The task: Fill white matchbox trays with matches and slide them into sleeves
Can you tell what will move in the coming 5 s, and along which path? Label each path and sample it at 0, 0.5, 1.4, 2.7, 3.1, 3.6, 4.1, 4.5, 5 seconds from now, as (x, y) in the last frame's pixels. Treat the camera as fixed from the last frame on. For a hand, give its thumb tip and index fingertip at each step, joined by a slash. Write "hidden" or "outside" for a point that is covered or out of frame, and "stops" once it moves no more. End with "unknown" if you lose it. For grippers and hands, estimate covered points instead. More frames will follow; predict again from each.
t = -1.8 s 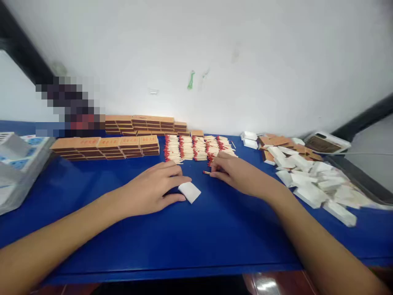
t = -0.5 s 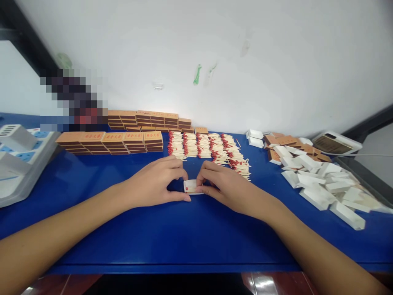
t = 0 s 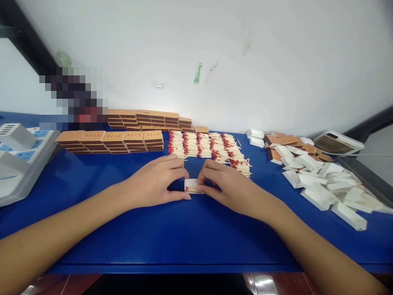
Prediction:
white matchbox tray: (194, 186) (194, 176) (195, 184) (195, 185) stops
small bunch of red-tipped matches: (194, 189) (193, 181) (195, 188) hidden hidden hidden hidden hidden hidden
small bunch of red-tipped matches: hidden hidden hidden (243, 180) (241, 181) (235, 179) (205, 182) (200, 183) (200, 184)
left hand: (191, 197)/(186, 182) (191, 186)/(186, 173) (192, 192)/(188, 180) (191, 193)/(188, 180) (191, 193)/(188, 180) (192, 194)/(190, 181) stops
right hand: (201, 185)/(201, 188) (229, 153)/(231, 158) (203, 177)/(204, 180) (246, 184)/(248, 184) (245, 186)/(249, 187) (240, 186)/(248, 187) (209, 188)/(211, 190) (201, 186)/(205, 188) (200, 185)/(203, 188)

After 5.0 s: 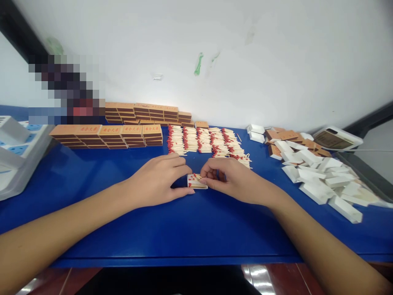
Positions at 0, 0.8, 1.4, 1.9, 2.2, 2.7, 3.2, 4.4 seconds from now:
white matchbox tray: (197, 181) (198, 181) (197, 181) (197, 181) (198, 181) (197, 180) (197, 181) (195, 173)
small bunch of red-tipped matches: (200, 179) (207, 167) (207, 167) (202, 176) (199, 178) (199, 178) (199, 179) hidden
right hand: (200, 180)/(203, 183) (207, 171)/(210, 173) (208, 170)/(211, 173) (204, 178)/(206, 180) (201, 182)/(203, 184) (204, 179)/(203, 182) (203, 179)/(204, 183) (248, 168)/(251, 167)

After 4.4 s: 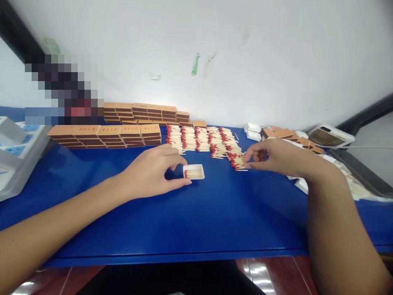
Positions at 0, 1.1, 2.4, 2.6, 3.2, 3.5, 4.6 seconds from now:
white matchbox tray: (193, 171) (196, 182) stops
small bunch of red-tipped matches: (241, 167) (243, 167) (196, 179) (196, 181) hidden hidden hidden
small bunch of red-tipped matches: hidden hidden hidden hidden (240, 168) (239, 169) (197, 179)
left hand: (192, 182)/(187, 173) (191, 190)/(189, 178) stops
right hand: (246, 166)/(248, 166) (246, 171)/(247, 172) (197, 180)/(200, 180) (194, 180)/(198, 181) (244, 170)/(246, 168) (236, 173)/(241, 173) (196, 185)/(201, 185)

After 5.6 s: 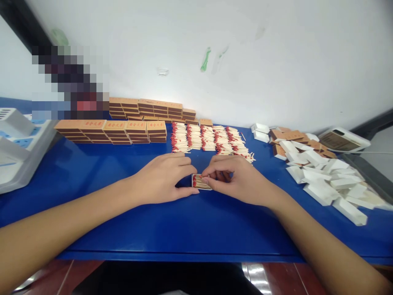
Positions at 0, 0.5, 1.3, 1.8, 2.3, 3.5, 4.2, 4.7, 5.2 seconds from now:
small bunch of red-tipped matches: hidden (246, 171) (244, 171) (214, 171) (205, 178) hidden hidden hidden hidden
small bunch of red-tipped matches: hidden hidden hidden hidden hidden (241, 170) (205, 174) (203, 176) (202, 180)
right hand: (203, 180)/(201, 184) (243, 162)/(243, 164) (249, 174)/(252, 177) (220, 177)/(224, 180) (215, 182)/(214, 185) (240, 174)/(249, 176) (204, 180)/(210, 181) (202, 180)/(207, 181) (208, 183)/(211, 184)

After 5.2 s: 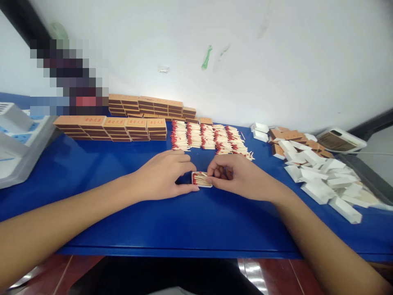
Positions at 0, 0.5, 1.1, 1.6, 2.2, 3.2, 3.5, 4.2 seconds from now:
small bunch of red-tipped matches: hidden (241, 170) (238, 171) (206, 173) (204, 174) (199, 177) stops
right hand: (208, 180)/(210, 181) (232, 164)/(240, 166) (237, 175)/(246, 178) (206, 178)/(212, 181) (206, 177)/(209, 181) (198, 181)/(201, 185) (199, 179)/(203, 181) (203, 179)/(208, 183)

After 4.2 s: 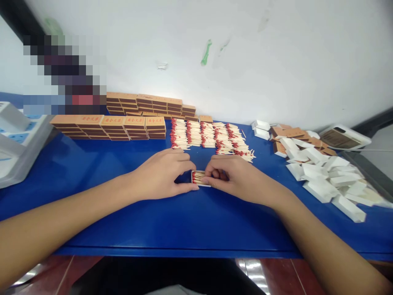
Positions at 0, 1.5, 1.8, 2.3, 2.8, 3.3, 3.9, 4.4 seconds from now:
right hand: (203, 179)/(208, 182) (211, 174)/(212, 178) (207, 173)/(210, 177) (235, 164)/(246, 169) (212, 175)/(213, 178) (219, 162)/(219, 167) (247, 165)/(251, 164) (246, 167)/(248, 169)

